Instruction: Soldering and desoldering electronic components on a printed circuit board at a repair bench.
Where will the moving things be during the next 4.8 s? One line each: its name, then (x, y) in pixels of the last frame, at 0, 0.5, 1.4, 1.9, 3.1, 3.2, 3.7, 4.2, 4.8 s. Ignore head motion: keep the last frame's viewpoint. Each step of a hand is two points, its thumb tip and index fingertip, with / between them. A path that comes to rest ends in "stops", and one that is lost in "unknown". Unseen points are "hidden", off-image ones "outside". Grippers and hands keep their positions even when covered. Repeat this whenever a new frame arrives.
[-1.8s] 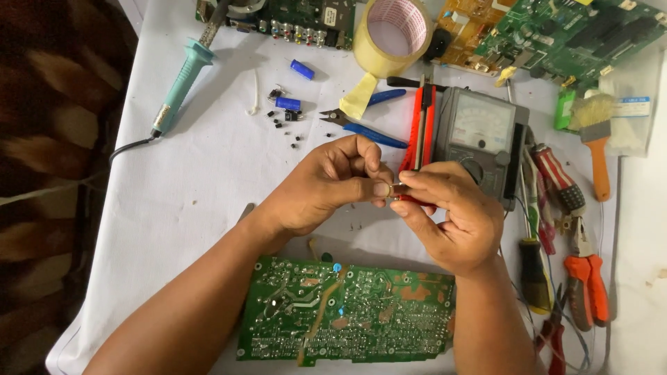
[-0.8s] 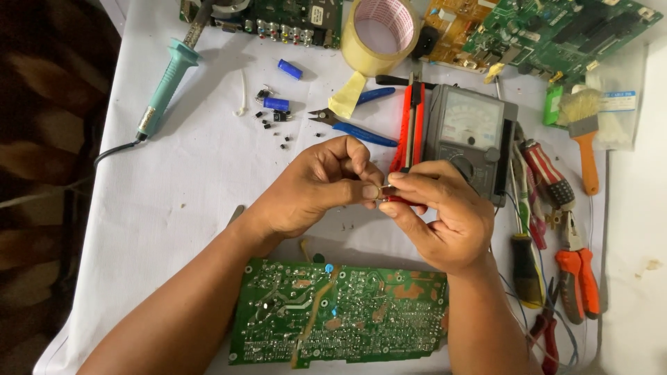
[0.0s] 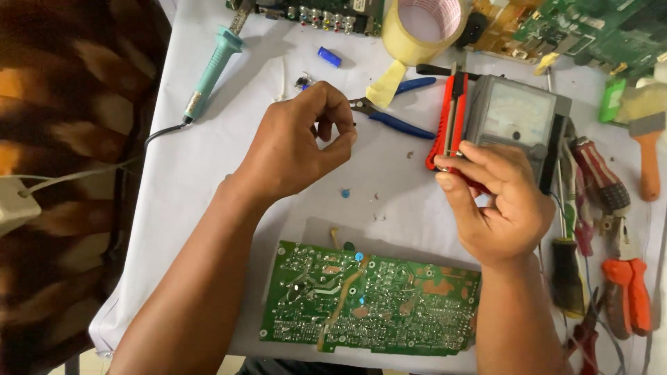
red and black multimeter probes: (465, 177) (461, 177) (460, 177) (461, 177) (450, 190) stops
tiny electronic component: (354, 126) (352, 131) (348, 140) (348, 140) hidden hidden hidden hidden hidden
left hand: (344, 140)/(342, 128) (367, 164)/(372, 152) (376, 187)/(389, 179) (381, 185)/(395, 169) (405, 192)/(397, 164) (405, 193)/(396, 164) (406, 191)/(393, 166) (402, 183)/(389, 161) (406, 183)/(388, 164)
right hand: (445, 172)/(468, 148) (442, 170)/(462, 149) (440, 170)/(461, 149) (441, 170)/(461, 147) (428, 187)/(446, 155) (426, 187)/(444, 155) (423, 187)/(437, 156) (424, 186)/(438, 155) (418, 185)/(444, 154)

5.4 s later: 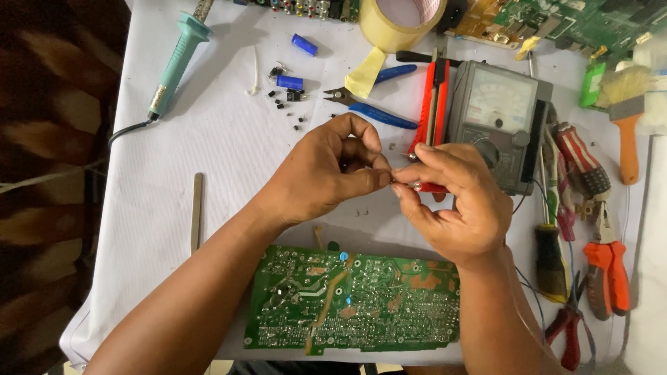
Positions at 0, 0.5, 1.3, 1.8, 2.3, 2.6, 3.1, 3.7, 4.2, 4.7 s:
red and black multimeter probes: (431, 187) (425, 182) (418, 181) (417, 181) (418, 182) (419, 183) (446, 171) stops
tiny electronic component: (393, 180) (393, 172) (395, 175) (393, 176) (393, 178) (392, 179) (354, 135) hidden hidden (332, 149)
left hand: (387, 178)/(376, 154) (382, 170)/(367, 149) (382, 174)/(365, 154) (383, 176)/(365, 155) (383, 180)/(366, 153) (382, 180)/(366, 156) (350, 140)/(330, 123) (348, 164)/(356, 145) (349, 166)/(358, 148) (357, 212)/(373, 194)
right hand: (400, 181)/(424, 149) (418, 187)/(418, 146) (404, 183)/(413, 160) (404, 183)/(412, 161) (406, 184)/(412, 161) (406, 185)/(413, 162) (427, 166)/(442, 139) stops

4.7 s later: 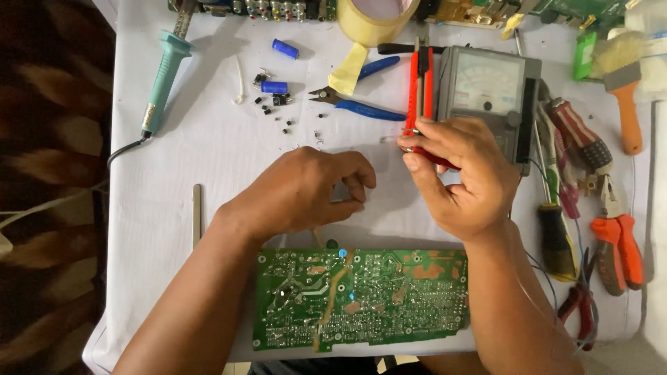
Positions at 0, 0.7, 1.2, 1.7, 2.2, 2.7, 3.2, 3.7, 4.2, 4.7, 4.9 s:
red and black multimeter probes: (431, 157) (433, 156) (429, 169) (419, 177) (420, 175) (419, 179) (418, 184) (417, 190) (418, 191) (403, 190) (407, 190)
tiny electronic component: hidden hidden (375, 171) (386, 173) (384, 177) (383, 175) (383, 174) (388, 188) (388, 184) stops
left hand: (351, 205)/(365, 186) (346, 204)/(358, 193) (369, 173)/(367, 160) (373, 174)/(349, 151) (374, 181)/(345, 152) (367, 170)/(364, 141) (367, 182)/(364, 160) (379, 193)/(368, 165) (377, 188)/(367, 162) stops
right hand: (413, 148)/(422, 124) (414, 147)/(422, 123) (391, 174)/(423, 133) (396, 167)/(405, 142) (394, 177)/(405, 135) (303, 92)/(297, 73) unknown

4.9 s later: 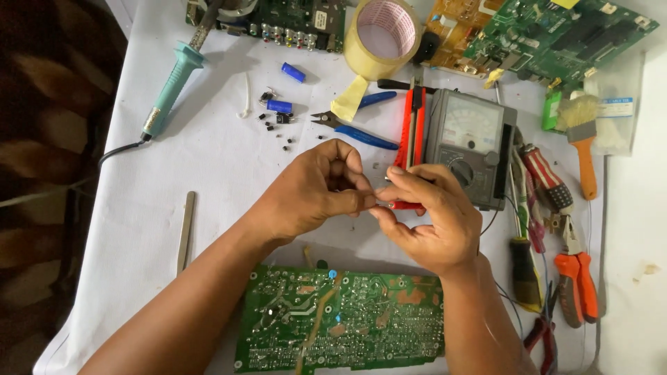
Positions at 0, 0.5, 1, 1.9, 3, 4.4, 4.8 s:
tiny electronic component: (376, 201) (375, 202) (374, 201) (370, 201) (373, 203) (373, 188) (375, 188)
left hand: (371, 204)/(365, 176) (367, 203)/(363, 177) (367, 200)/(366, 175) (364, 199)/(353, 175) (372, 203)/(363, 179) (365, 183)/(356, 161) (367, 185)/(357, 164)
right hand: (377, 194)/(386, 166) (376, 195)/(384, 169) (372, 196)/(380, 168) (369, 203)/(399, 171) (385, 198)/(389, 174) (393, 200)/(394, 164) (387, 199)/(390, 173)

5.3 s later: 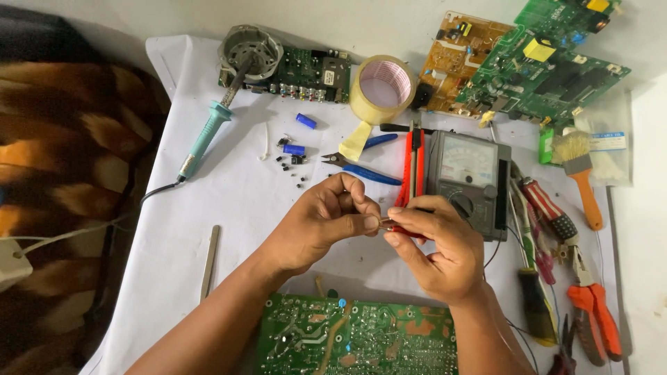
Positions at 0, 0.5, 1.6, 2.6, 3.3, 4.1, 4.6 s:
red and black multimeter probes: (405, 230) (405, 231) (405, 232) (430, 216) (425, 217) stops
tiny electronic component: (380, 223) (381, 225) (380, 225) (354, 211) (355, 211) hidden hidden
left hand: (375, 222)/(364, 202) (374, 223)/(362, 203) (374, 224)/(363, 205) (347, 202)/(336, 184) (344, 207)/(344, 191) (291, 166)/(290, 155) (318, 187)/(321, 177)
right hand: (392, 230)/(392, 211) (392, 228)/(391, 212) (393, 231)/(390, 213) (408, 210)/(418, 190) (402, 210)/(413, 190) stops

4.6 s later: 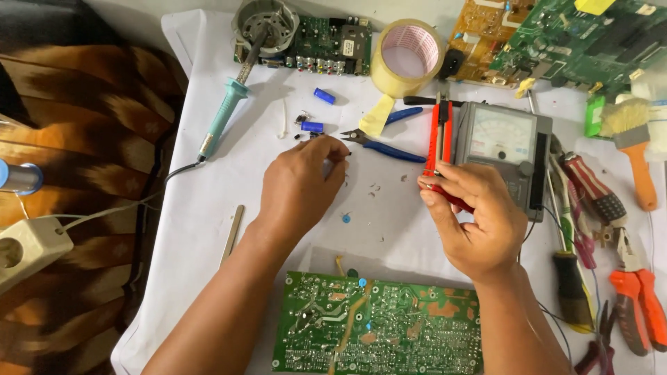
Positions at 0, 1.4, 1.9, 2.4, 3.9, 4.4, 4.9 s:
red and black multimeter probes: (448, 195) (447, 210) (445, 208) (444, 212) (432, 209) (433, 210) (444, 210)
tiny electronic component: (347, 156) (407, 206) (399, 215) (404, 208) stops
left hand: (337, 164)/(339, 154) (399, 209)/(396, 177) (398, 212)/(393, 180) (399, 205)/(395, 179) (395, 199)/(381, 182) stops
right hand: (424, 186)/(436, 166) (414, 202)/(429, 176) (405, 208)/(431, 171) (406, 210)/(425, 174) (416, 207)/(417, 188) (416, 209)/(417, 189) (411, 213)/(424, 177)

